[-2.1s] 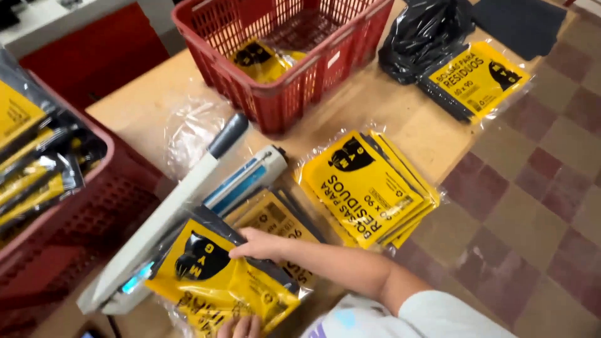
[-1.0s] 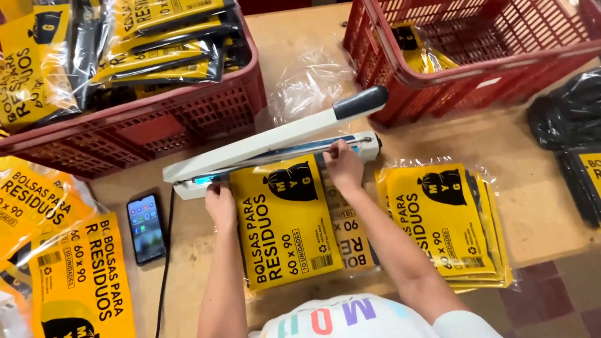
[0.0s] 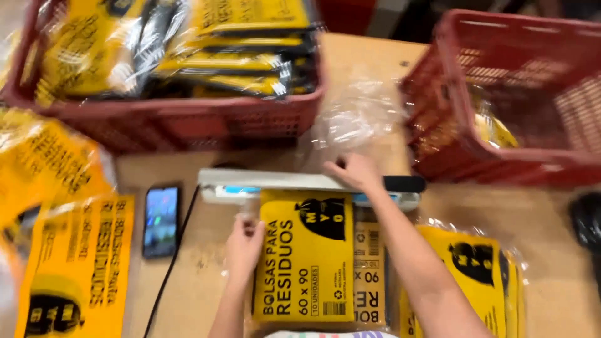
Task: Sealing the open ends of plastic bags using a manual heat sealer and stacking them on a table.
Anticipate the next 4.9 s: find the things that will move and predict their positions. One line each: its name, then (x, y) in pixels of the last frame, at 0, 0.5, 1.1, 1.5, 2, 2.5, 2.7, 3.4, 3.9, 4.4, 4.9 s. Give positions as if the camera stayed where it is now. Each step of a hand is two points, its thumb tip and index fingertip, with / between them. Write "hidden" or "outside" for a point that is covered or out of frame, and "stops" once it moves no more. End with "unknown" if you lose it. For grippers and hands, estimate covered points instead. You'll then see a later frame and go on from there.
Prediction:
heat sealer lever arm: (308, 181) (311, 184) (311, 183) (311, 186) (353, 204) stops
yellow trash bag pack: (305, 255) (310, 252) (306, 254) (305, 257) (310, 263) (327, 285) (330, 285) (452, 286) (460, 284) stops
yellow trash bag pack: (252, 9) (252, 9) (252, 9) (252, 9) (252, 9) (252, 9) (252, 9) (252, 9) outside (299, 181) (298, 282)
left hand: (262, 224)/(255, 225) (276, 228)/(268, 232) (275, 232)/(264, 237) (279, 238)/(261, 228) (282, 257)/(268, 233) (272, 243)/(277, 238) (279, 244)/(283, 247) (242, 162)/(246, 162) (248, 43)/(252, 27) (276, 209)/(279, 203) (251, 255)/(227, 237)
right hand: (324, 163)/(344, 175) (325, 166)/(341, 174) (330, 162)/(342, 174) (335, 158)/(343, 166) (345, 223)/(363, 199) (380, 277)/(376, 263) (383, 278)/(380, 265) (477, 282)/(504, 274) (473, 282)/(493, 279) (405, 243)/(336, 237) (343, 263)/(334, 253)

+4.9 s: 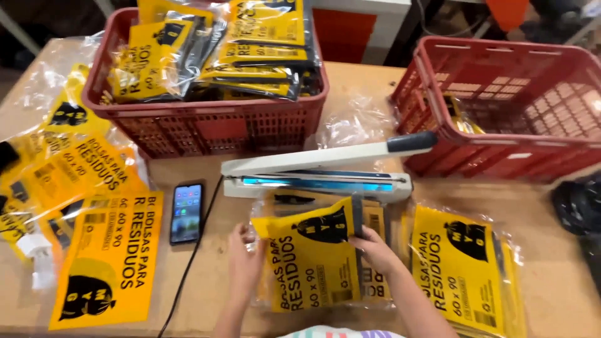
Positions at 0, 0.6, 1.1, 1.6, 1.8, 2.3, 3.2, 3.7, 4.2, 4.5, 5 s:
heat sealer lever arm: (329, 157) (329, 157) (329, 157) (326, 148) (317, 160) (317, 162) (320, 167) (349, 151) stops
yellow trash bag pack: (308, 253) (330, 268) (310, 244) (311, 239) (313, 236) (314, 235) (313, 238) (318, 237) (410, 256) (462, 267) (464, 262)
left hand: (265, 236)/(244, 224) (284, 231)/(281, 231) (264, 197)/(264, 202) (262, 192)/(263, 195) (263, 191)/(264, 194) (282, 213)/(273, 221) (294, 217)/(280, 223) (292, 224)/(292, 229) (324, 239)/(326, 234) (275, 89)/(274, 91) (275, 51)/(276, 51)
right hand: (348, 240)/(339, 233) (352, 205)/(355, 205) (359, 191)/(362, 190) (319, 138)/(333, 138) (318, 152)/(332, 160) (315, 162)/(336, 172) (325, 152)/(338, 169) (375, 176)/(375, 172) (460, 259)/(462, 249) (489, 283)/(510, 274) (478, 189)/(474, 188)

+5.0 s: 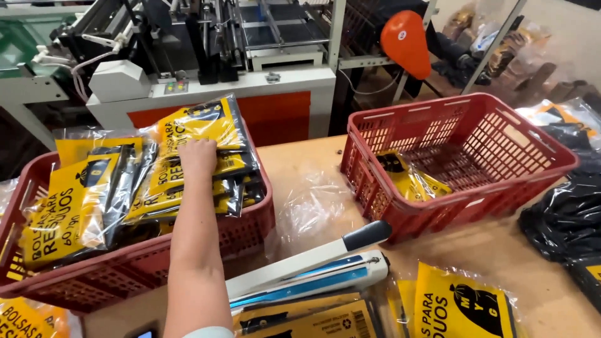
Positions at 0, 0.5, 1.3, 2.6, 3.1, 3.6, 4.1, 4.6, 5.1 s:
heat sealer lever arm: (293, 265) (293, 265) (293, 265) (271, 267) (273, 269) (276, 269) (278, 256) stops
yellow trash bag pack: (199, 130) (256, 254) outside outside outside outside outside outside (447, 320)
left hand: (211, 154)/(213, 153) (243, 290)/(250, 278) outside (239, 314)/(235, 320) (256, 327)/(248, 336) (259, 328)/(250, 334) outside (295, 334)/(302, 335) (265, 235)/(265, 232)
right hand: (436, 250)/(432, 246) (372, 263)/(350, 274) (325, 307)/(326, 302) (276, 253)/(292, 242) (278, 255)/(295, 245) (281, 252)/(295, 243) (320, 280)/(323, 269) outside/(400, 324) (476, 320)/(486, 299)

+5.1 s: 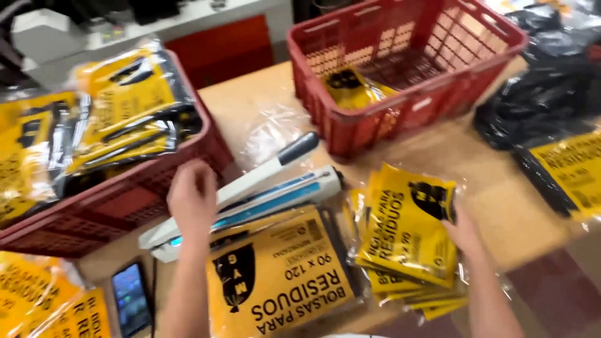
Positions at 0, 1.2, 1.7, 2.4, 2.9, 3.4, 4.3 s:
heat sealer lever arm: (235, 189) (235, 189) (235, 189) (226, 198) (238, 205) stops
yellow trash bag pack: (411, 225) (401, 219) stops
yellow trash bag pack: (127, 86) (257, 272) (274, 293) (277, 273) (276, 270) (269, 269) (270, 264)
left hand: (211, 174)/(209, 170) (285, 334)/(277, 309) (212, 263)/(212, 266) (208, 238)/(203, 245) (204, 243)/(198, 246) (230, 251)/(221, 261) (239, 266)/(234, 272)
right hand: (438, 221)/(448, 202) (294, 240)/(286, 237) (285, 214)/(286, 213) (225, 177)/(240, 174) (241, 191)/(266, 189) (243, 193)/(267, 191) (243, 186)/(252, 179)

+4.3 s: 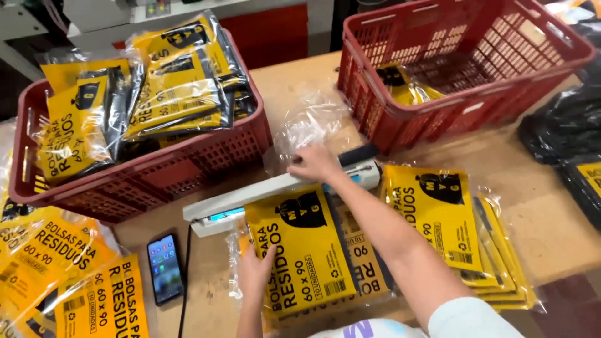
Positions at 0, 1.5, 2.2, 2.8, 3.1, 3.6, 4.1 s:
heat sealer lever arm: (280, 183) (294, 167) stops
yellow trash bag pack: (300, 250) (464, 239) (488, 245) (481, 256) (454, 244) (447, 249) (562, 156)
stack of yellow trash bag packs: (451, 237) (435, 251) (452, 247) (452, 255) (433, 251) (435, 252) (533, 143)
left hand: (274, 247)/(267, 253) (415, 242)/(395, 228) (436, 243)/(418, 239) (447, 258)/(429, 250) (426, 251)/(402, 244) (417, 258)/(401, 262) (504, 158)/(490, 133)
right hand: (285, 169)/(293, 163) (485, 249)/(497, 236) (506, 262)/(509, 249) (502, 270)/(497, 249) (484, 255)/(490, 240) (476, 272)/(461, 258) (562, 194)/(577, 180)

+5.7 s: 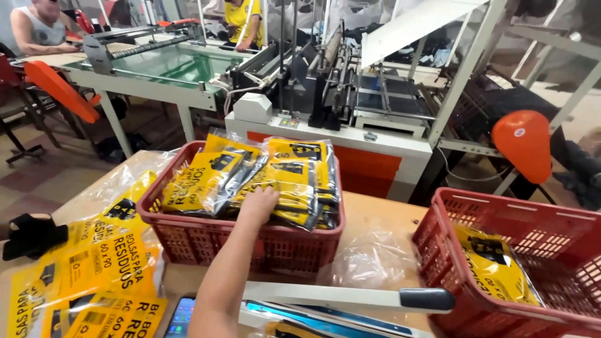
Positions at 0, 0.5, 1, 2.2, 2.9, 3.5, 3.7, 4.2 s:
heat sealer lever arm: (329, 296) (329, 296) (329, 296) (329, 296) (329, 296) (323, 303) (323, 304) (326, 308)
yellow trash bag pack: (280, 183) (285, 182) (277, 255) outside outside outside outside outside
left hand: (263, 213)/(275, 197) (271, 205)/(279, 198) (266, 272)/(268, 273) outside (273, 319)/(276, 320) (267, 319)/(269, 321) (272, 315)/(266, 319) outside

